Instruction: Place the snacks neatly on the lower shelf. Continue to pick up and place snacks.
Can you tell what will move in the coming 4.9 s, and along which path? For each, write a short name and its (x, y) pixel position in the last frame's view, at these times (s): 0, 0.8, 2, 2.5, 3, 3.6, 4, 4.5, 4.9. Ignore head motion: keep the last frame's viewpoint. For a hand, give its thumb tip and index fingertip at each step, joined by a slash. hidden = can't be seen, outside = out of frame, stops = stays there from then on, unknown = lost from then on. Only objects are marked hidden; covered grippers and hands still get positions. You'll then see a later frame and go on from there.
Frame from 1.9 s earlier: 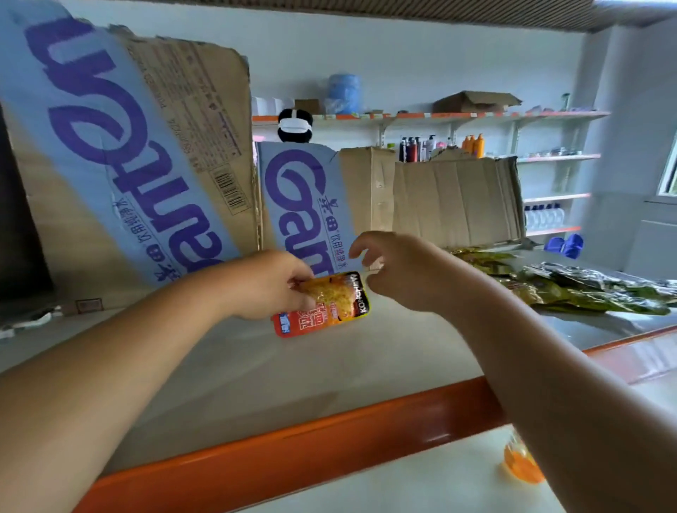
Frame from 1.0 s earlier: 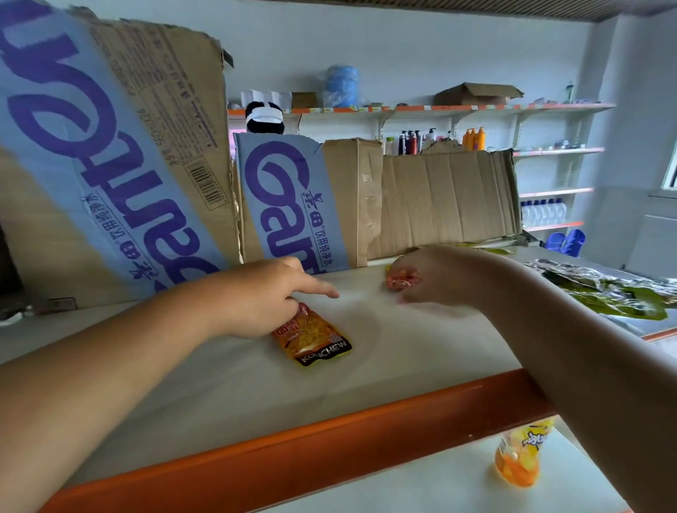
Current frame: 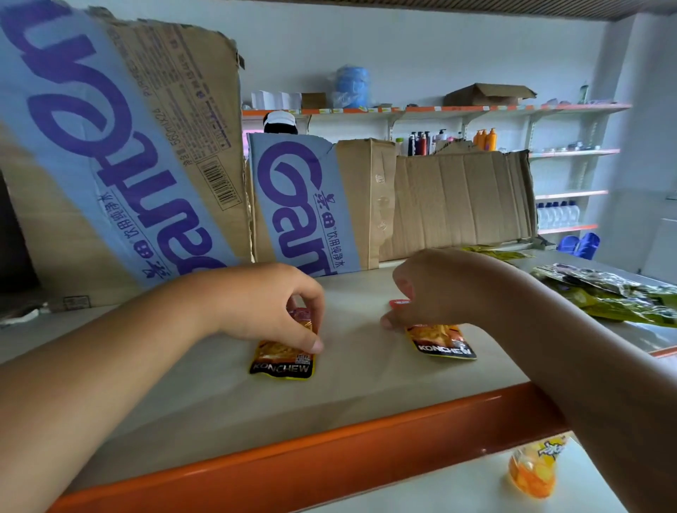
red Konchew snack packet: (287, 346) (265, 359) outside hidden outside outside outside outside outside
red Konchew snack packet: (434, 333) (390, 331) hidden hidden outside outside outside outside outside
left hand: (328, 350)/(321, 326) (277, 380)/(282, 350) unknown
right hand: (383, 324)/(415, 303) (382, 350)/(378, 333) unknown

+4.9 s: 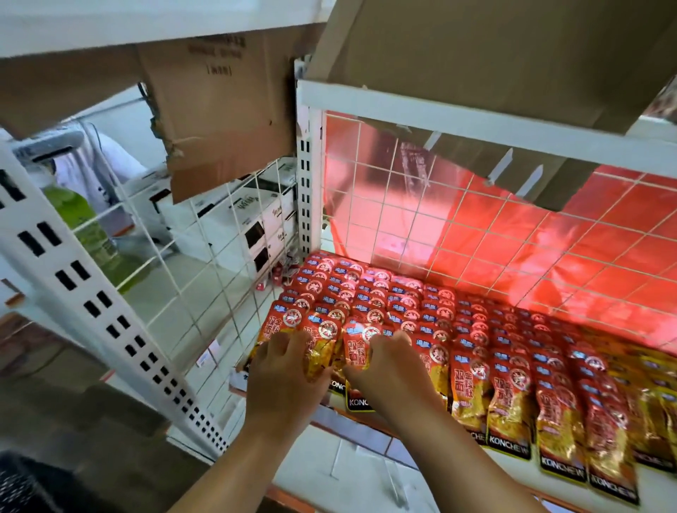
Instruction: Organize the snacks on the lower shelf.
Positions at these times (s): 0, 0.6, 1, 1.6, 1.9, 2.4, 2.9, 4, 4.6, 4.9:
left hand: (332, 378)/(305, 339) (338, 379)/(328, 349) (350, 398)/(346, 369) (355, 392)/(360, 359) stops
right hand: (341, 362)/(368, 357) (358, 359)/(365, 362) (372, 347)/(372, 348) (385, 325)/(386, 325) (381, 310)/(381, 315) (390, 312)/(388, 317) (380, 310)/(377, 308) (411, 343)/(415, 331) (417, 334)/(420, 328) (414, 325)/(418, 327)

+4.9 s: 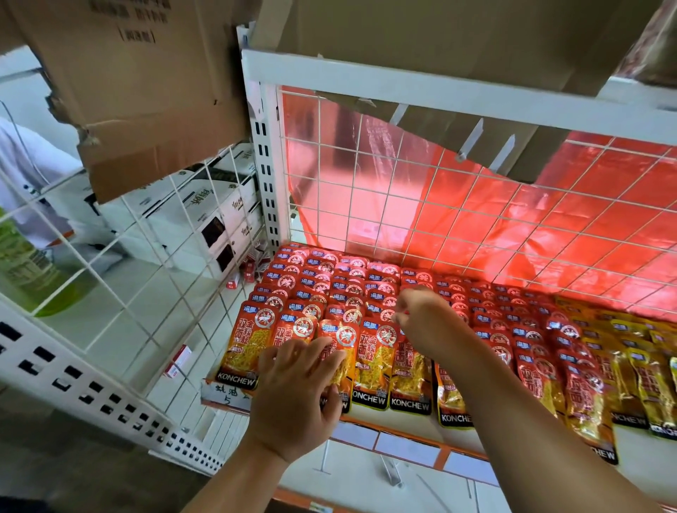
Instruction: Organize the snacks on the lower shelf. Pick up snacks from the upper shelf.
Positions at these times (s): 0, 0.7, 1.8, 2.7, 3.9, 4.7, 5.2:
left hand: (335, 391)/(339, 357) (348, 380)/(351, 344) unknown
right hand: (394, 313)/(398, 315) (415, 321)/(419, 321) unknown

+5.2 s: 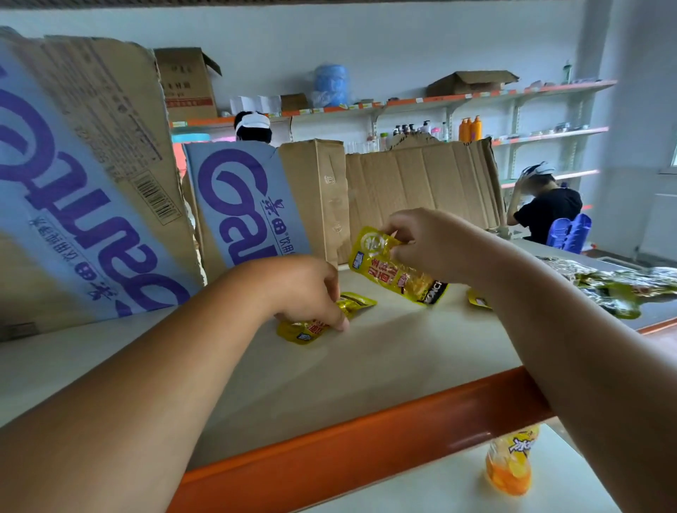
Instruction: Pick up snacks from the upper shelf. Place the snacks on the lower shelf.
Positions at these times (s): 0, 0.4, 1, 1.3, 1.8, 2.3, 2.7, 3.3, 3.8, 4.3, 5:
yellow Konchew snack packet: (323, 318) (318, 321) (315, 337) (306, 341) (133, 353) outside outside outside outside outside outside
yellow Konchew snack packet: (397, 268) (407, 302) (406, 303) (405, 305) (311, 342) outside outside outside outside outside outside
left hand: (352, 326)/(338, 301) (351, 327)/(332, 306) (343, 323)/(356, 319) (343, 335)/(324, 317) (137, 338)/(149, 319) outside outside outside outside outside outside
right hand: (392, 250)/(379, 244) (382, 316)/(389, 286) (391, 319)/(384, 290) (394, 320)/(384, 292) (283, 358)/(288, 326) outside outside outside outside outside outside

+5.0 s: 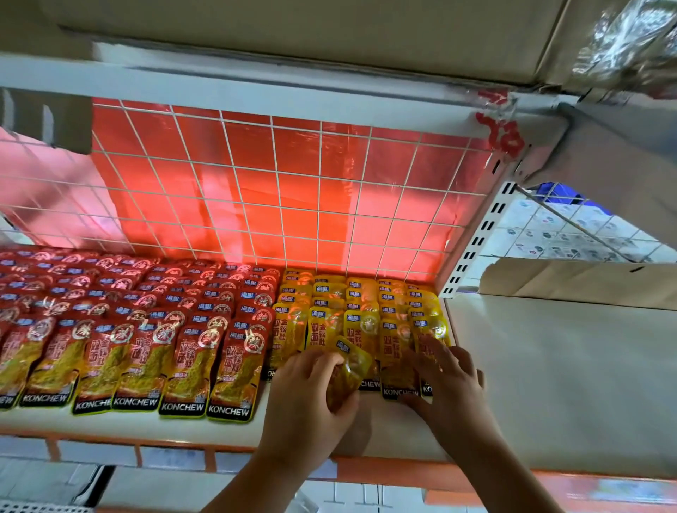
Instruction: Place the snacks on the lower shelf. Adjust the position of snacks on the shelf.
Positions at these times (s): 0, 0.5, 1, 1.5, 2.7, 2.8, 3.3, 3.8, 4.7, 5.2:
yellow Konchew snack packet: (346, 372) (345, 371) (343, 367) (303, 335) (292, 343) (292, 344) (287, 341) (286, 345) hidden hidden
left hand: (357, 395)/(342, 364) (357, 393)/(341, 362) (355, 388)/(337, 361) (321, 345)/(292, 315) (307, 365)/(288, 339) (306, 367)/(286, 343) (304, 367)/(284, 338) (309, 368)/(295, 340) (612, 147)/(644, 4) outside
right hand: (398, 401)/(407, 349) (402, 393)/(413, 347) (413, 386)/(426, 346) (412, 387)/(426, 349) (414, 389)/(427, 348) (413, 388)/(428, 347) (414, 390)/(427, 348) (418, 382)/(430, 348) outside outside

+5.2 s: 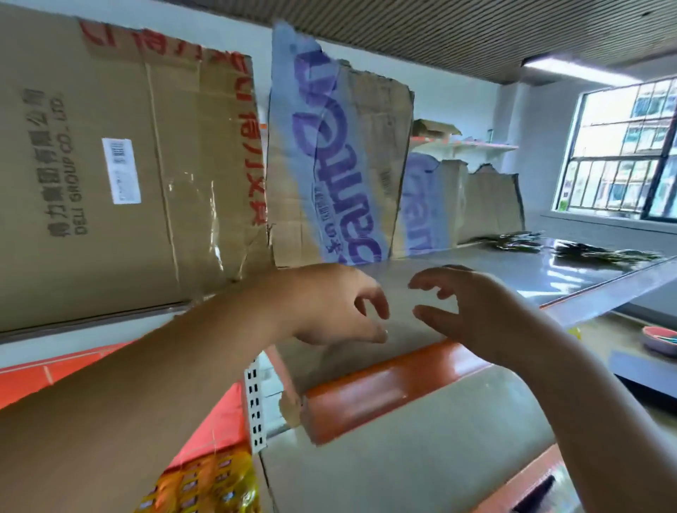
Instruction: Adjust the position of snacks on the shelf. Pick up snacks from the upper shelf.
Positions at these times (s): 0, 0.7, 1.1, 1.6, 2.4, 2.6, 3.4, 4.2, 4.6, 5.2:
yellow Konchew snack packet: hidden hidden hidden (500, 247) (484, 259) (483, 258) (472, 273) (446, 278) (454, 269) (371, 317)
yellow Konchew snack packet: hidden hidden hidden hidden (510, 263) (516, 256) (515, 254) (523, 257) (515, 246) (440, 301)
yellow Konchew snack packet: hidden (536, 239) (536, 239) (536, 250) (524, 271) stops
left hand: (392, 333)/(393, 314) (518, 273)/(508, 267) (520, 265)/(513, 260) (516, 264)/(509, 260) (474, 262)/(493, 260) (467, 256)/(489, 258) (481, 260)/(492, 272) (459, 282)/(455, 266) (473, 273)/(468, 260) (401, 327)/(394, 301)
right hand: (411, 315)/(405, 289) (522, 254)/(514, 248) (505, 240)/(497, 229) (509, 256)/(488, 248) (523, 271)/(497, 256) (517, 263)/(501, 256) (510, 247)/(513, 250) (517, 265)/(509, 255) (505, 251)/(503, 239) (419, 302)/(422, 292)

